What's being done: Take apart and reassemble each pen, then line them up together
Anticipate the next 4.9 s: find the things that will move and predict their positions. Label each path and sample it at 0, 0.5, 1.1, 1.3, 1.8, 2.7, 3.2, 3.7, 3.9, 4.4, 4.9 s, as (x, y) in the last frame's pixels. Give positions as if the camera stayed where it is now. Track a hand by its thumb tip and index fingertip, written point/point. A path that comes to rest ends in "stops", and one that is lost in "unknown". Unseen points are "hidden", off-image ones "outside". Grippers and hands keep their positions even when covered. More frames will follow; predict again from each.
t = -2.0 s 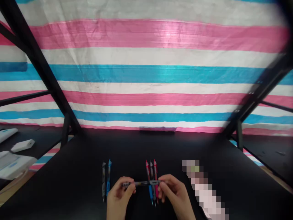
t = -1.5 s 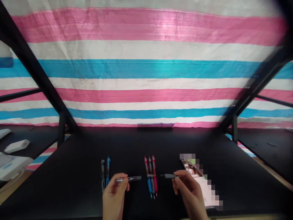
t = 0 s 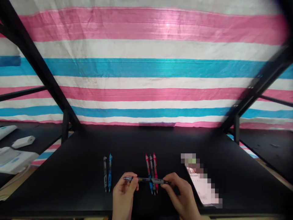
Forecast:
grey-grip clear pen: (145, 180) (144, 180) (140, 176) (137, 176) (127, 184) (119, 180) (108, 170) (114, 170) stops
left hand: (136, 176)/(135, 175) (134, 175)/(134, 174) (132, 171)/(135, 170) (127, 167)/(126, 155) (120, 165)/(116, 162) (112, 160)/(107, 158) (106, 150)/(102, 146) (119, 156)/(118, 152) (119, 156)/(118, 153) (122, 157)/(120, 152) (143, 185)/(144, 180)
right hand: (163, 182)/(163, 187) (162, 181)/(165, 196) (157, 179)/(159, 200) (156, 181)/(147, 192) (163, 175)/(159, 174) (164, 175)/(161, 173) (166, 178)/(165, 175) (216, 187)/(212, 181) (216, 187)/(211, 182) (217, 183)/(211, 186) (214, 183)/(209, 188)

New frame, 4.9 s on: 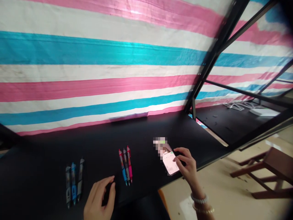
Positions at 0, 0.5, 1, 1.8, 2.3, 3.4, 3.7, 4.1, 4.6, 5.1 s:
red pen with blue grip: (123, 167) (123, 167) (123, 167) (123, 167) (123, 167) (123, 167) (123, 167) (122, 171) (112, 178) (115, 176)
left hand: (113, 185)/(114, 180) (114, 186)/(116, 180) (114, 186)/(116, 180) (115, 185)/(117, 180) (114, 186)/(117, 181) (113, 187)/(116, 181) (113, 183)/(117, 175) (114, 174)/(124, 168) (103, 181)/(114, 175) (110, 182)/(113, 171)
right hand: (177, 158)/(174, 163) (174, 157)/(170, 159) (172, 160)/(168, 163) (170, 158)/(165, 158) (177, 153)/(172, 154) (168, 154)/(172, 144) (163, 156)/(170, 143) (162, 157)/(169, 146) (127, 178)/(123, 178) (132, 170)/(127, 179)

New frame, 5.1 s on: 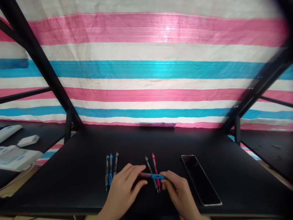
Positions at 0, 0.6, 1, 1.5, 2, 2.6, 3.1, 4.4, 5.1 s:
red pen with blue grip: (146, 175) (147, 176) (145, 175) (146, 176) (148, 174) (141, 175) (148, 176) (144, 180) (144, 181)
left hand: (144, 179)/(147, 170) (135, 173)/(133, 174) (134, 173)/(132, 173) (135, 173)/(131, 173) (126, 172)/(125, 173) (126, 172)/(124, 174) (128, 172)/(126, 175) (133, 174)/(133, 178) (133, 174)/(133, 176)
right hand: (163, 177)/(158, 184) (156, 176)/(156, 176) (162, 173)/(160, 174) (163, 172)/(160, 175) (171, 177)/(170, 177) (179, 178)/(178, 177) (174, 179)/(173, 179) (160, 186)/(158, 175) (162, 182)/(161, 194)

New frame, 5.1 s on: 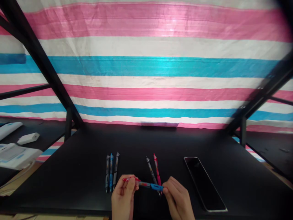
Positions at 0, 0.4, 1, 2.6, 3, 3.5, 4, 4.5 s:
red pen with blue grip: (146, 185) (143, 183) (133, 182) (114, 176) (113, 175) (120, 171) (117, 176) (120, 168)
left hand: (134, 177)/(134, 179) (131, 176)/(133, 175) (126, 173)/(121, 163) (114, 156)/(110, 150) (117, 154)/(115, 148) (125, 155)/(123, 149) (123, 158)/(125, 152) (146, 174)/(155, 175)
right hand: (165, 186)/(164, 198) (163, 185)/(162, 202) (152, 186)/(147, 200) (171, 186)/(167, 194) (171, 187)/(168, 195) (172, 187)/(168, 195) (174, 187)/(169, 197) (186, 187)/(178, 197)

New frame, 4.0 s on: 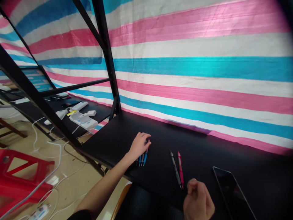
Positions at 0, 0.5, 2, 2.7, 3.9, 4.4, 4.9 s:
red pen with blue grip: (146, 153) (149, 147) stops
grey-grip clear pen: (176, 170) (175, 166) (171, 168) (168, 165) (169, 164) (168, 161) (166, 161)
left hand: (151, 143)/(153, 138) (169, 162)/(178, 167) (162, 160)/(160, 156) (161, 159)/(157, 156) (160, 157)/(157, 155) (153, 153)/(150, 151) (153, 152)/(150, 151)
right hand: (198, 182)/(192, 188) (213, 187)/(201, 192) (184, 175)/(181, 173) (187, 170)/(182, 174) (189, 169)/(185, 175) (195, 172)/(192, 172) (201, 175)/(198, 175)

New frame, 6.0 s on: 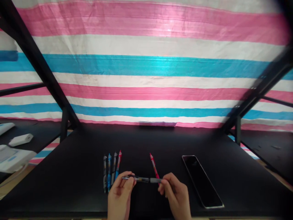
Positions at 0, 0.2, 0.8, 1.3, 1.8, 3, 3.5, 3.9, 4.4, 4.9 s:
grey-grip clear pen: (144, 180) (144, 179) (143, 179) (143, 181) (142, 177) (140, 184) (140, 183) (123, 170) (122, 166) (120, 174)
left hand: (132, 178)/(130, 174) (131, 176)/(128, 172) (131, 175)/(128, 173) (131, 177)/(129, 174) (132, 174)/(130, 168) (135, 166)/(130, 160) (134, 166)/(129, 161) (121, 155)/(117, 149) (125, 154)/(125, 146) (122, 155)/(125, 150)
right hand: (161, 178)/(161, 189) (162, 181)/(160, 175) (162, 181)/(159, 185) (162, 182)/(165, 199) (159, 181)/(155, 199) (169, 178)/(160, 184) (168, 178)/(160, 185) (170, 180)/(161, 186) (169, 180)/(162, 187) (159, 183)/(164, 174)

